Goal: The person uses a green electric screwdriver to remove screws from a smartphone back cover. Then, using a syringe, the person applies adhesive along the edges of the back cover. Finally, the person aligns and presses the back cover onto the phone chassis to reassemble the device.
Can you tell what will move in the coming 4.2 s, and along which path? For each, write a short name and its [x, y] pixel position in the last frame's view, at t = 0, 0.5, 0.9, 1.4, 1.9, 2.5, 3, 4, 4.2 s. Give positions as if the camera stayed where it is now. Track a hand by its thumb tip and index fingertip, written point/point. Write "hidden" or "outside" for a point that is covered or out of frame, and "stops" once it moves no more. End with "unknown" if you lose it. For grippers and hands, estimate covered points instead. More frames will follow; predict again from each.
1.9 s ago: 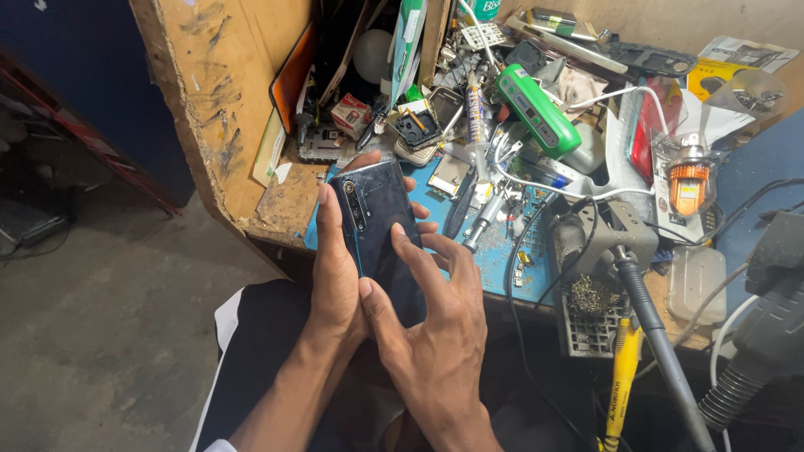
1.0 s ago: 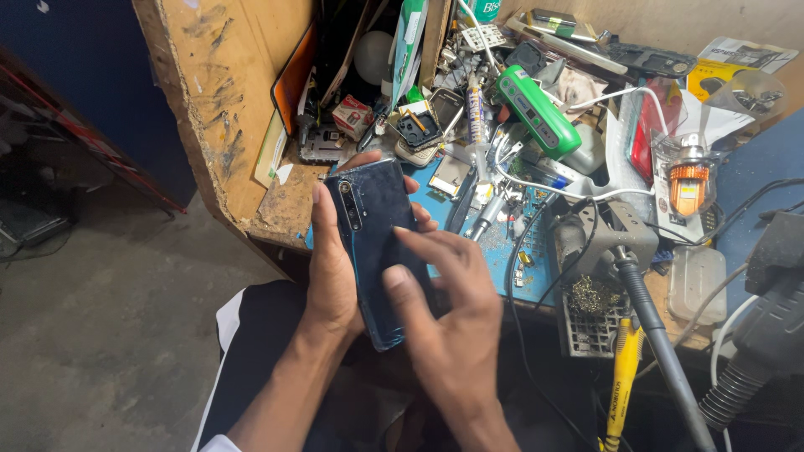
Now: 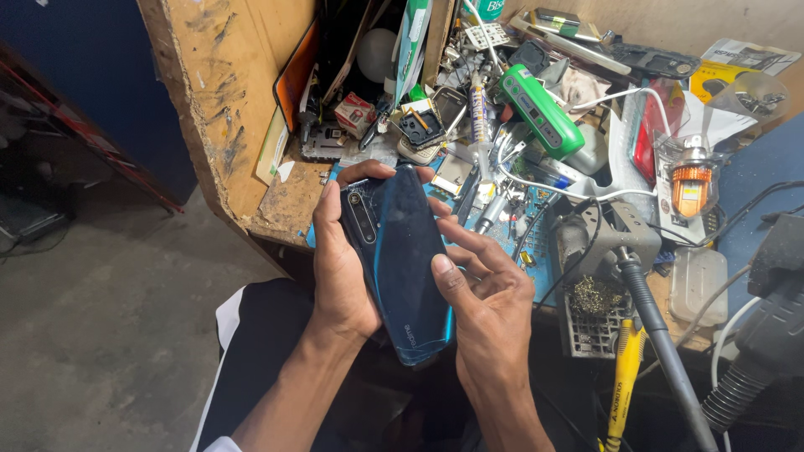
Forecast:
dark blue smartphone: [402, 261] [403, 258] [399, 253] [404, 255] [415, 252] [415, 253] [411, 243] [431, 249] [435, 256]
left hand: [325, 181]/[385, 174] [371, 189]/[394, 165] [365, 191]/[390, 164] [373, 211]/[378, 201] [351, 205]/[363, 192] [363, 205]/[362, 204] [342, 198]/[339, 198] [414, 218]/[405, 174] [422, 221]/[414, 179]
right hand: [434, 264]/[442, 227] [437, 262]/[446, 224] [437, 261]/[443, 227] [436, 268]/[442, 232] [446, 260]/[450, 242] [445, 263]/[452, 242] [468, 247]/[468, 237] [459, 251]/[457, 228] [457, 249]/[460, 228]

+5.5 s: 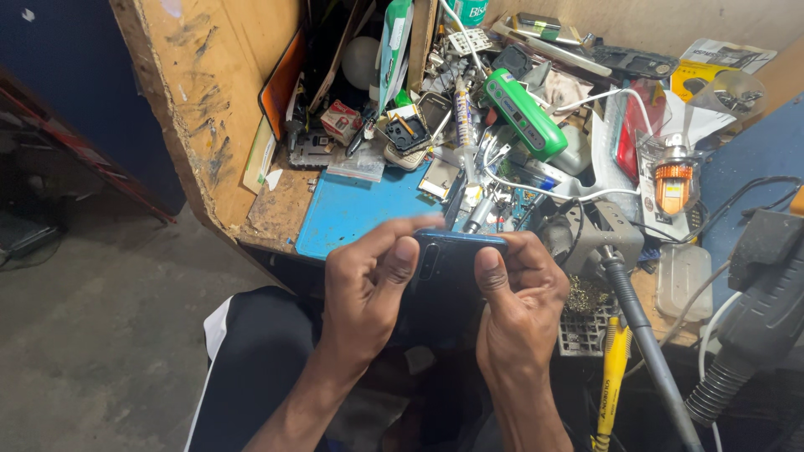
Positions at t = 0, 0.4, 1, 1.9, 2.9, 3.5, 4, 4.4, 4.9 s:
dark blue smartphone: [447, 289] [434, 298] [417, 308] [431, 287] [430, 261] [424, 258] [416, 257] stops
left hand: [417, 240]/[438, 228] [414, 225]/[420, 236] [429, 232]/[416, 238] [434, 281]/[433, 239] [388, 247]/[380, 227] [381, 235]/[373, 230] [390, 239]/[372, 231] [399, 247]/[383, 236] [394, 247]/[386, 240]
right hand: [482, 252]/[482, 247] [462, 255]/[464, 249] [442, 257]/[439, 246] [480, 243]/[480, 236] [493, 246]/[499, 244] [458, 253]/[466, 247] [433, 262]/[448, 240] [431, 261]/[441, 244] [431, 261]/[442, 244]

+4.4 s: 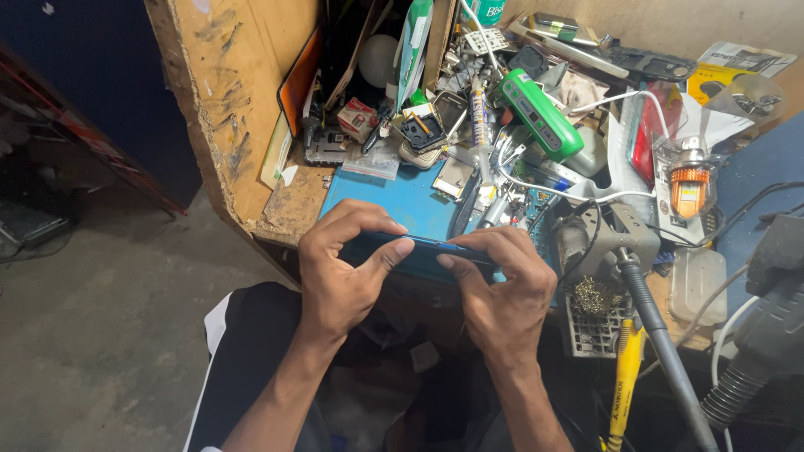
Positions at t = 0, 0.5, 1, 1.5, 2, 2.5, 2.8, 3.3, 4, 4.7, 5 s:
dark blue smartphone: [427, 255] [428, 255] [427, 252] [420, 247] [424, 249] [426, 241] [429, 236] [434, 225] [486, 231] [448, 230] [431, 234]
left hand: [413, 243]/[398, 232] [408, 243]/[401, 236] [405, 230]/[397, 231] [352, 191]/[334, 186] [413, 233]/[405, 222] [389, 226]/[372, 201] [390, 217]/[376, 203] [418, 214]/[404, 192] [474, 235]/[465, 209] [433, 233]/[431, 220] [395, 209]/[388, 193]
right hand: [443, 258]/[455, 242] [444, 258]/[455, 241] [442, 255]/[455, 241] [443, 255]/[454, 241] [443, 256]/[456, 240] [453, 247]/[460, 233] [451, 254]/[463, 224] [454, 238]/[465, 215] [497, 237]/[516, 221] [465, 232]/[469, 213] [477, 227]/[477, 214]

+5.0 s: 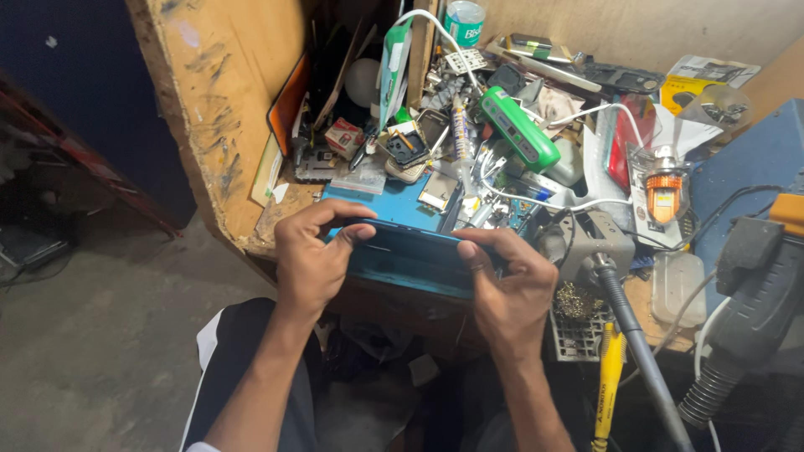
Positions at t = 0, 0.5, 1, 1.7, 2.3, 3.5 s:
dark blue smartphone: [415, 249] [410, 246] [407, 246] [425, 232] [391, 238] [382, 244]
left hand: [380, 225]/[372, 210] [381, 226]/[373, 213] [380, 223]/[374, 218] [318, 216]/[334, 190] [338, 229]/[324, 178] [357, 276]/[325, 202]
right hand: [458, 240]/[458, 227] [427, 241]/[444, 233] [418, 240]/[438, 233] [453, 248]/[464, 235] [446, 244]/[471, 209] [407, 286]/[455, 217]

